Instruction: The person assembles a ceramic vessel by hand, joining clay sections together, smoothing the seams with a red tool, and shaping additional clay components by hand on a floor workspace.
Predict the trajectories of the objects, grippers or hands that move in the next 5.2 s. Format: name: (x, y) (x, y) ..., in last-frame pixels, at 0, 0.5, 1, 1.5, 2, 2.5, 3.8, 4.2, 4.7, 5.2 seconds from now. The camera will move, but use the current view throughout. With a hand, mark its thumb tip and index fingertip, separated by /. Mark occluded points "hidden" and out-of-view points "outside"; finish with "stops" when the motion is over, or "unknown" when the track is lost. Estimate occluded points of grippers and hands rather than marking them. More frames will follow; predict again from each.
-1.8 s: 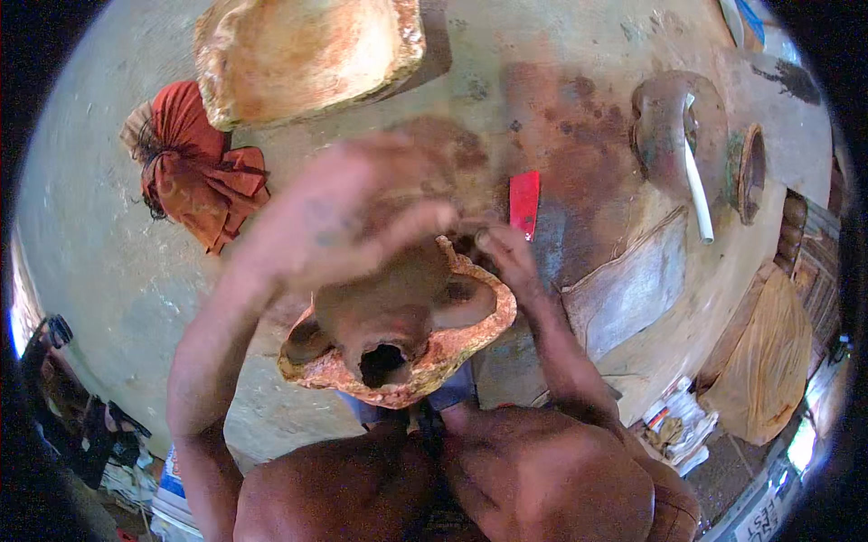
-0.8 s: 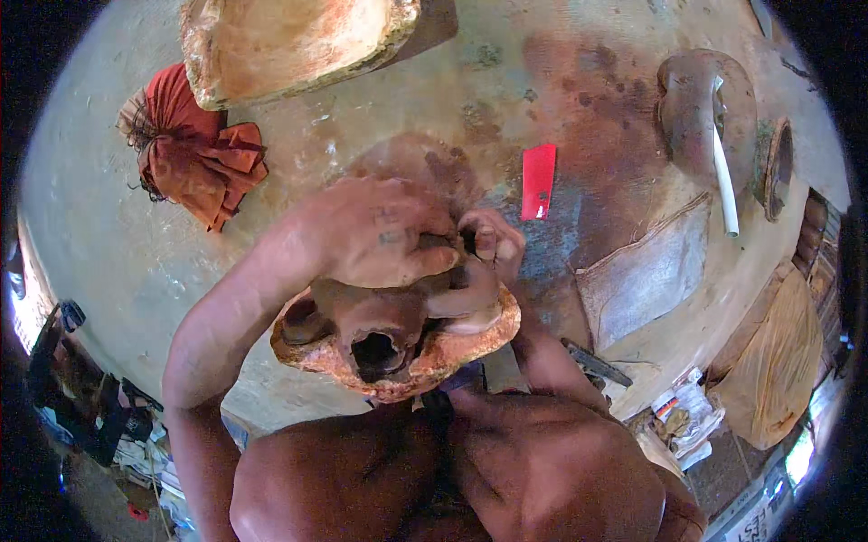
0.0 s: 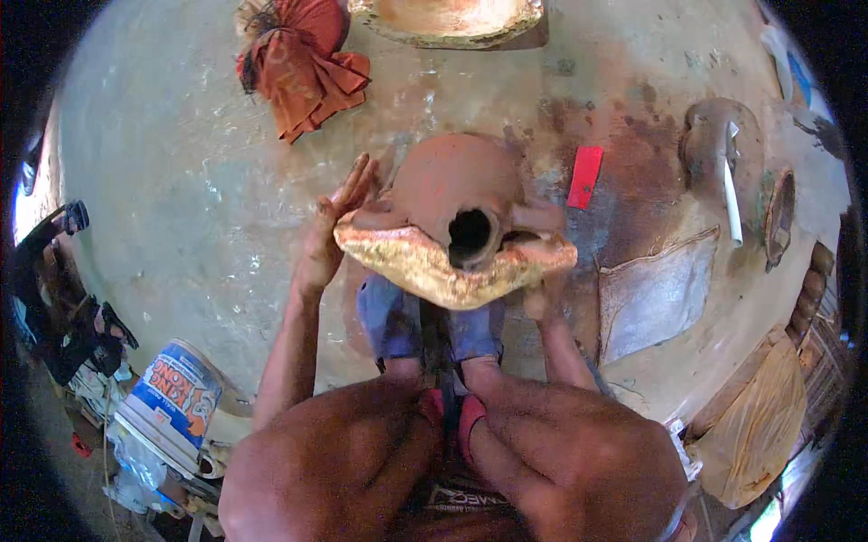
cream plaster mold half: (452, 274) (455, 220) (445, 280) (437, 310) (437, 310) (437, 310) (437, 310) (437, 310) (437, 310) (444, 292)
left hand: (318, 197)/(368, 160) (328, 183)/(384, 162) (327, 248)/(350, 204) (441, 253)/(461, 132) (446, 248)/(459, 117) (446, 246)/(468, 114) (454, 258)/(448, 109) (442, 258)/(461, 101) (436, 253)/(471, 121) (359, 308)/(349, 235)
right hand: (519, 265)/(519, 230) (511, 246)/(524, 212) (541, 320)/(535, 256) (470, 261)/(494, 167) (470, 259)/(492, 172) (473, 251)/(491, 173) (489, 249)/(492, 171) (489, 249)/(491, 175) (487, 245)/(496, 170) (504, 315)/(521, 263)

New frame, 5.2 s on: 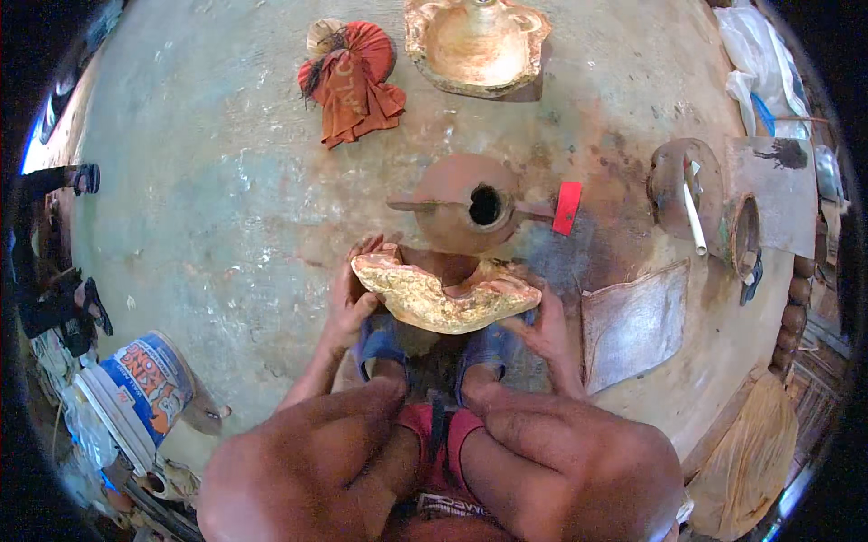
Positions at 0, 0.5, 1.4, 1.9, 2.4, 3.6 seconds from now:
two-handled clay jug: (467, 203) (467, 203) (467, 203) (467, 203) (467, 203) (812, 311)
cream plaster mold half: (445, 293) (321, 288) (278, 252) (277, 300) (274, 282) (274, 282)
left hand: (370, 292)/(364, 237) (277, 234)/(310, 219) (212, 258)/(233, 237) (217, 265)/(232, 254) (251, 241)/(269, 240) unknown
right hand: (496, 322)/(511, 277) (348, 359)/(347, 317) (297, 360)/(280, 332) (512, 327)/(517, 315) (532, 142)/(539, 143) unknown

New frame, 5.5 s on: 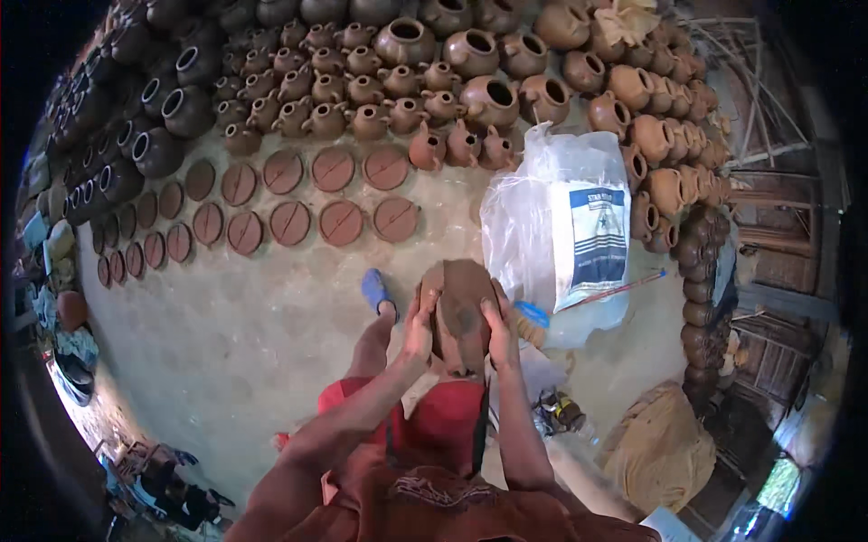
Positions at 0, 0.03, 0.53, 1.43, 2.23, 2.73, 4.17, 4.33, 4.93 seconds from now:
two-handled clay jug: (460, 314) (459, 299) (444, 200) (431, 188) (423, 190) (423, 190) hidden hidden hidden
left hand: (429, 297)/(430, 288) (429, 277)/(430, 273) (427, 196)/(435, 201) (412, 184)/(424, 189) (420, 251)/(418, 257) (339, 435)/(339, 430) (451, 490)/(450, 481) (440, 496)/(441, 485) (424, 536)/(425, 527)
right hand: (485, 306)/(490, 285) (485, 286)/(489, 269) (455, 187)/(453, 191) (437, 180)/(435, 184) (507, 244)/(512, 244) (500, 283)/(503, 276) (303, 439)/(298, 426) (277, 465)/(273, 451) (297, 534)/(295, 527)

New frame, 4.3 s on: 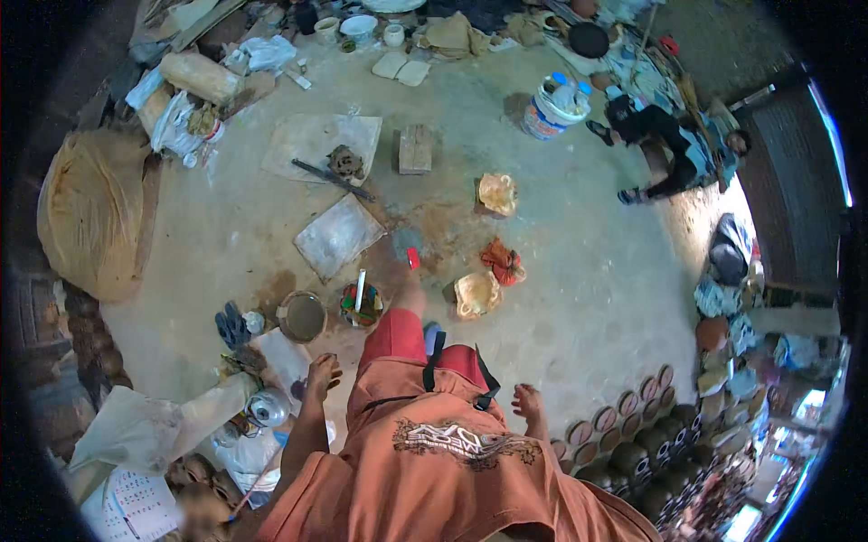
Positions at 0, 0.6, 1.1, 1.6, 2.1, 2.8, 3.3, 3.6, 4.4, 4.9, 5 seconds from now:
left hand: (334, 356)/(334, 356) (335, 225)/(336, 228) (408, 313)/(406, 318) (524, 210)/(524, 218) (557, 154)/(555, 157) (521, 219)/(521, 227) (438, 220)/(431, 232) (444, 210)/(441, 229) (493, 207)/(492, 228) (446, 193)/(446, 216) (445, 193)/(445, 216)
right hand: (515, 388)/(515, 387) (521, 207)/(521, 211) (431, 89)/(433, 90) (367, 124)/(360, 125) (367, 130)/(356, 133) (370, 117)/(348, 115) (352, 165)/(335, 164) (347, 169)/(334, 170) (344, 168)/(320, 159) stops

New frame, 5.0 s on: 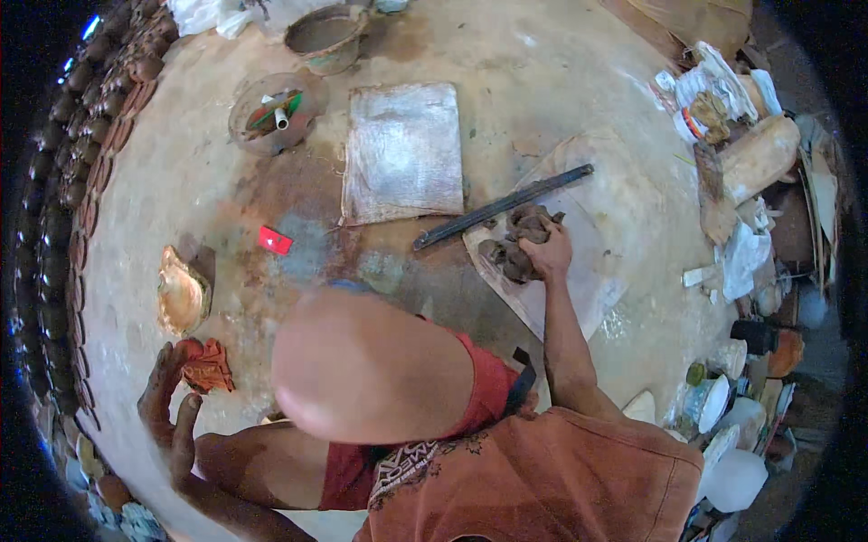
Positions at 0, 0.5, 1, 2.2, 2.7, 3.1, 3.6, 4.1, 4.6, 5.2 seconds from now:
cream plaster mold half: (275, 435) (275, 435) (333, 454) (248, 381) (259, 392) (233, 379) (260, 402) (249, 398) (243, 394) (230, 404)
tied red cloth pouch: (205, 364) (205, 364) (205, 364) (262, 400) (242, 414) (235, 429) (196, 378) (179, 302) (161, 315) (166, 279)
left hand: (192, 392)/(164, 345) (159, 412)/(136, 385) (322, 487)/(329, 506) (255, 426)/(250, 416) (257, 431)/(256, 423) (256, 434)/(251, 428) (264, 431)/(263, 424) (258, 438)/(258, 429) (258, 434)/(258, 425) (252, 435)/(253, 427)
right hand: (523, 242)/(543, 217) (514, 241)/(538, 211) (273, 278)/(261, 261) (242, 393)/(228, 400) (229, 407)/(216, 412) (228, 422)/(212, 426) (179, 370)/(165, 366) (160, 293)/(146, 286) (144, 310)/(130, 305) (146, 268)/(135, 261)

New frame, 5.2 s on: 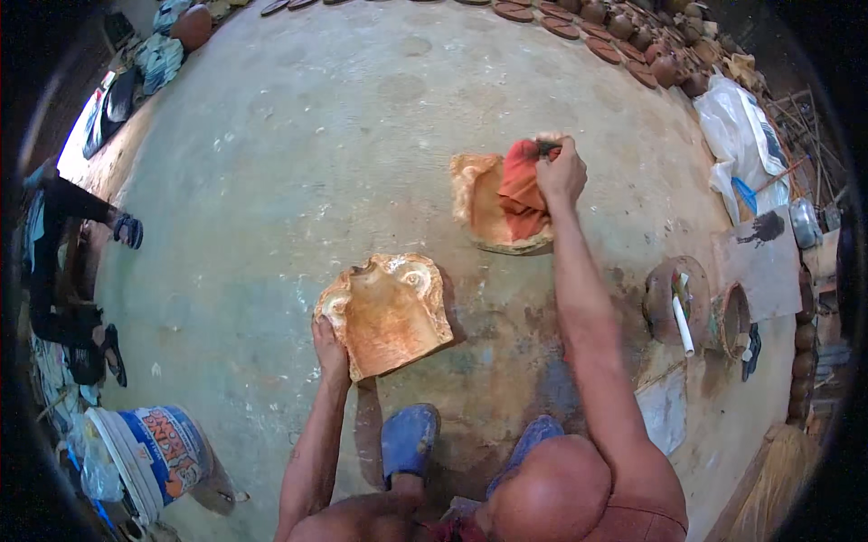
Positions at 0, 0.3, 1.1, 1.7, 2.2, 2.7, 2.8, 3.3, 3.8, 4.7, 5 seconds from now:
cream plaster mold half: (384, 314) (388, 315) (420, 323) stops
tied red cloth pouch: (528, 183) (489, 173) (373, 211) stops
hand-sized lump of clay: hidden hidden hidden hidden hidden hidden hidden outside (659, 479) (650, 436) (613, 404)
left hand: (323, 314)/(327, 304) (325, 317)/(325, 309) (297, 308)/(265, 297) (556, 326)/(582, 303) (558, 521)/outside (549, 514)/(579, 537) (550, 510)/(582, 534) (549, 522)/(584, 540) (682, 456)/(676, 465) (655, 395)/(653, 360) (607, 365)/(624, 357)
right hand: (547, 154)/(557, 137) (501, 138)/(507, 125) (584, 409)/(596, 395) (555, 528)/(587, 540) (559, 526)/(578, 532) (539, 534)/(560, 537) (532, 535)/(555, 539) outside outside/(685, 528) (648, 446)/(676, 425) (609, 415)/(648, 384)

